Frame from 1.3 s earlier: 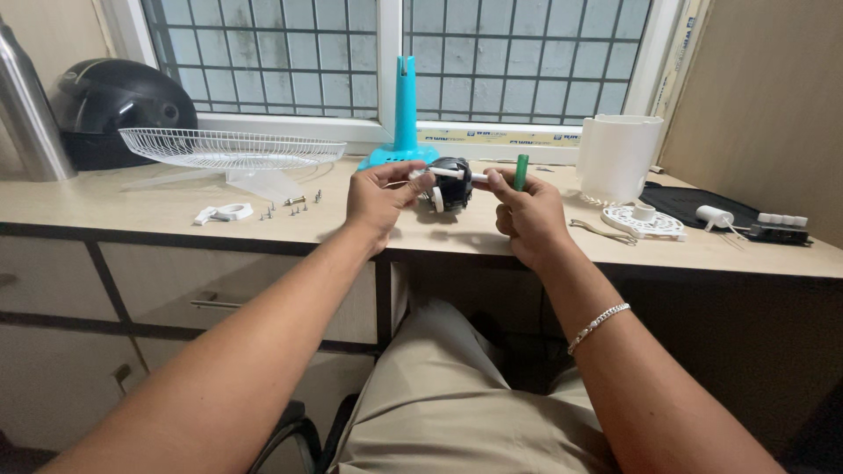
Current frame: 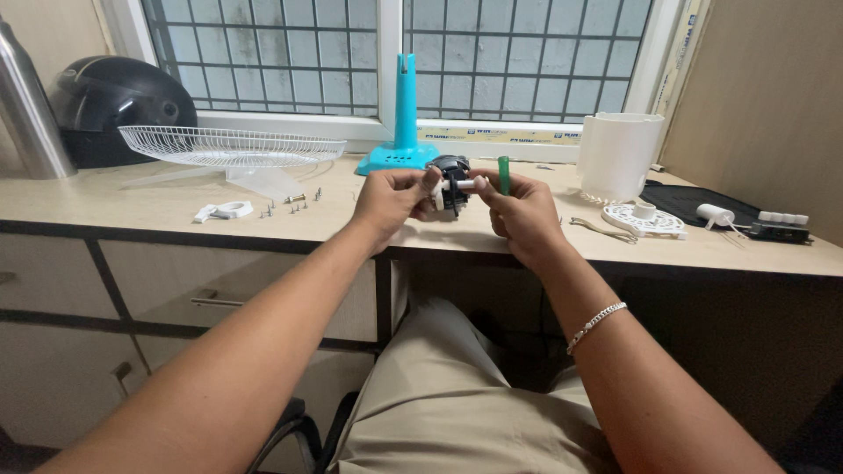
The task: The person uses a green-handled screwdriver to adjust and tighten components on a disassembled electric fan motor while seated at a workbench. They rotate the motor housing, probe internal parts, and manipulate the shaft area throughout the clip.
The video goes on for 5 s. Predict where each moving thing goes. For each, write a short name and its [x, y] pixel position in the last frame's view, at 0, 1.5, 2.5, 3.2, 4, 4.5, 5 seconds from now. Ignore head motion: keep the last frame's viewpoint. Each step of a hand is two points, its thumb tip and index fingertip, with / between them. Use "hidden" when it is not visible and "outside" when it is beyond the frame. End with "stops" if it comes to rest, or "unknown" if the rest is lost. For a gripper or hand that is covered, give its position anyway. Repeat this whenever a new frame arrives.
green-handled screwdriver: [504, 180] [507, 179] [561, 178] [560, 176] [552, 174] [530, 176] [534, 178]
black gearbox cover with white oscillation knob: [456, 186] [457, 184] [503, 150] [502, 150] [484, 162] [465, 182] [463, 187]
left hand: [435, 173]/[439, 189] [424, 169]/[427, 165] [443, 207]/[422, 190] [440, 205]/[419, 189] [413, 203]/[414, 188] [410, 204]/[420, 183] [409, 197]/[422, 179]
right hand: [478, 181]/[469, 177] [484, 175]/[477, 187] [534, 153]/[522, 170] [531, 154]/[519, 168] [517, 157]/[514, 169] [492, 170]/[487, 178] [487, 171]/[487, 184]

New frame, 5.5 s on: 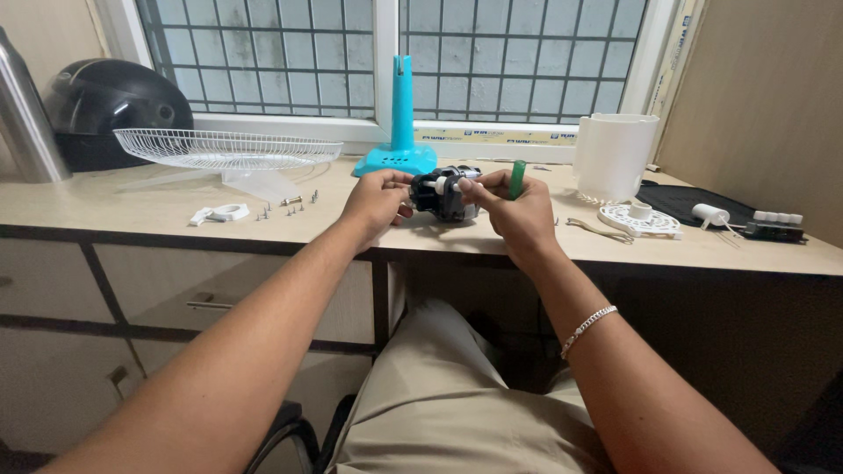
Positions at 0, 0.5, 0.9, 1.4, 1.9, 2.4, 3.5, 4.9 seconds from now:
green-handled screwdriver: [516, 183] [495, 192] [492, 187] [484, 186] [477, 193] [474, 197] [503, 177] [539, 231]
left hand: [409, 190]/[416, 185] [407, 190]/[415, 184] [409, 190]/[415, 182] [410, 190]/[417, 184] [409, 187]/[419, 179] [433, 210]/[439, 172] [432, 227]/[437, 173] [431, 221]/[436, 171]
right hand: [465, 183]/[469, 190] [445, 200]/[455, 199] [448, 192]/[451, 192] [447, 193]/[450, 186] [444, 192]/[449, 188] [446, 191]/[454, 203] [481, 176]/[479, 175] [556, 214]/[553, 201]

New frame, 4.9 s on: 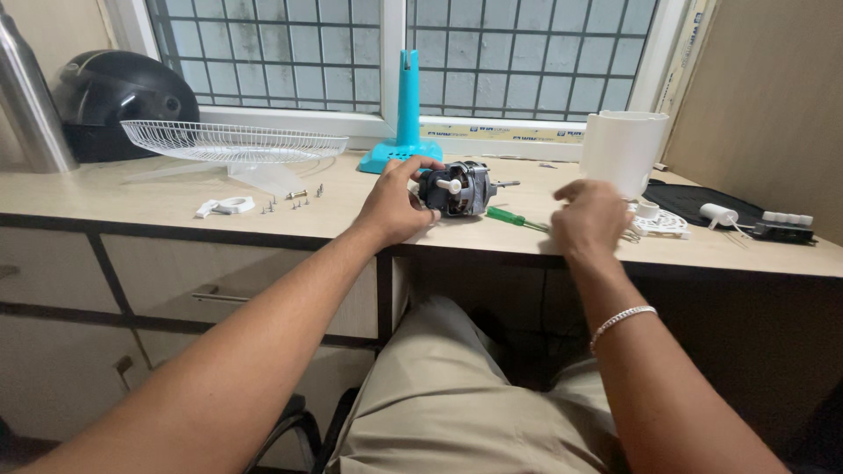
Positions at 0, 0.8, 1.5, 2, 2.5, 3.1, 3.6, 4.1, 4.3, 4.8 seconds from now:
small metal screw: hidden [561, 213] [455, 200] [451, 202] [452, 205] [442, 207] hidden hidden hidden hidden
left hand: [435, 218]/[440, 168] [435, 219]/[440, 168] [434, 220]/[440, 169] [436, 221]/[440, 170] [436, 221]/[439, 169] [437, 217]/[439, 168] [433, 204]/[437, 168] [436, 189]/[438, 167] stops
right hand: [560, 213]/[557, 200] [560, 209]/[563, 210] [458, 203]/[461, 205] [453, 205]/[456, 206] [456, 209]/[455, 206] [444, 211]/[447, 206] [454, 196]/[456, 191] [455, 188]/[454, 175] [456, 184]/[452, 172] [447, 176]/[454, 172]

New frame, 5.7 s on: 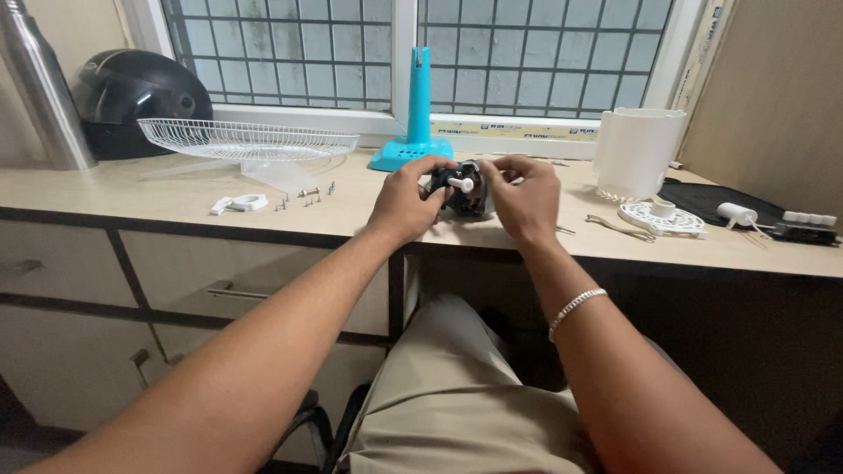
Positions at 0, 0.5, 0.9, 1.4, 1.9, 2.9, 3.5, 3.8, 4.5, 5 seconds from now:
green-handled screwdriver: [562, 229] [519, 217] [559, 174] [535, 171] [529, 181] [519, 182] [517, 185] [515, 185] [512, 186] [507, 180]
right hand: [483, 166]/[489, 168] [520, 222]/[527, 203] [550, 183]/[547, 183] [525, 160]/[538, 163] [498, 170]/[499, 168] [485, 175]/[486, 184] [481, 175]/[489, 183] [483, 175]/[490, 183] [484, 175]/[492, 185] [484, 172]/[495, 178]

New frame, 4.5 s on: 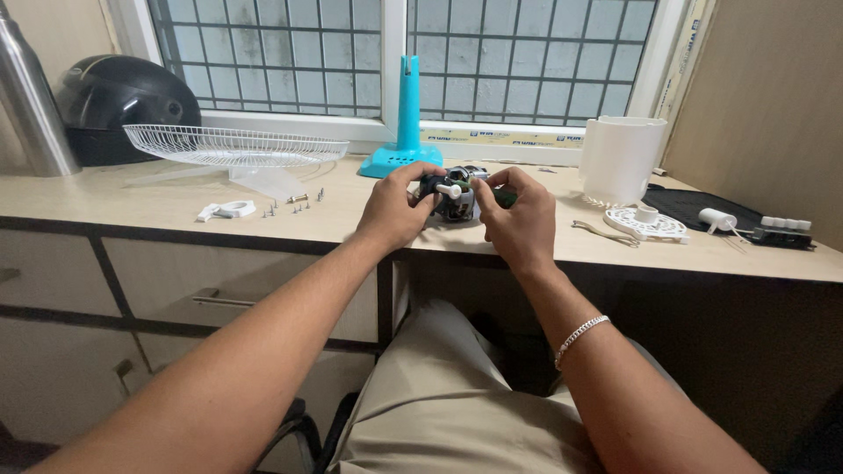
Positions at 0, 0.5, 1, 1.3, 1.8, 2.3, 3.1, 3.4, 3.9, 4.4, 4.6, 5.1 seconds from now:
green-handled screwdriver: [498, 194] [494, 186] [490, 185] [502, 185] [504, 192] [512, 192] [540, 170] [545, 164] [546, 158] [527, 151] [529, 152] [541, 154]
black gearbox cover with white oscillation knob: [443, 190] [443, 189] [443, 190] [446, 190] [449, 195] [450, 195] [484, 193] [492, 186] [499, 188] stops
left hand: [438, 197]/[442, 173] [439, 199]/[442, 173] [438, 200]/[437, 173] [438, 199]/[438, 174] [449, 211]/[432, 183] [447, 210]/[433, 185] [475, 216]/[461, 184] [454, 184]/[458, 170] [486, 195]/[489, 179] [496, 200]/[496, 177] stops
right hand: [474, 181]/[482, 190] [474, 178]/[485, 183] [463, 180]/[478, 178] [480, 177]/[485, 180] [479, 182]/[482, 187] [487, 177]/[490, 184] [523, 160]/[530, 165] [524, 153]/[530, 157] [523, 150]/[526, 157] [512, 150]/[517, 152] [509, 152]/[518, 156] [523, 146]/[529, 155]

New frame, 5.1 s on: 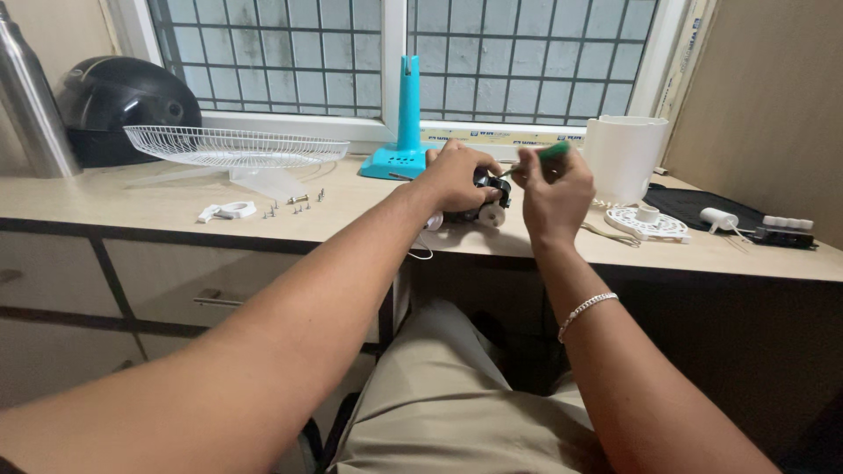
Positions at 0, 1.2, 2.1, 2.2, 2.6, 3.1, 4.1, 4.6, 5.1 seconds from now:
green-handled screwdriver: [541, 157] [512, 163] [567, 147] [576, 167] [549, 191] [521, 197] [497, 203] [497, 203] [485, 204]
black gearbox cover with white oscillation knob: [504, 191] [506, 195] [508, 195] [505, 195] [471, 199] [452, 196] stops
left hand: [498, 200]/[499, 177] [495, 221]/[492, 152] [491, 224]/[500, 161] [483, 225]/[502, 168] [440, 221]/[478, 193] [422, 226]/[467, 190] [438, 211]/[440, 181] [441, 203]/[441, 181] [437, 199]/[438, 180]
right hand: [523, 148]/[530, 158] [494, 178]/[513, 189] [547, 152]/[542, 163] [553, 167]/[546, 178] [528, 193]/[521, 205] [498, 197]/[489, 210] [474, 199]/[466, 208] [473, 198]/[463, 208] [460, 207]/[457, 214]

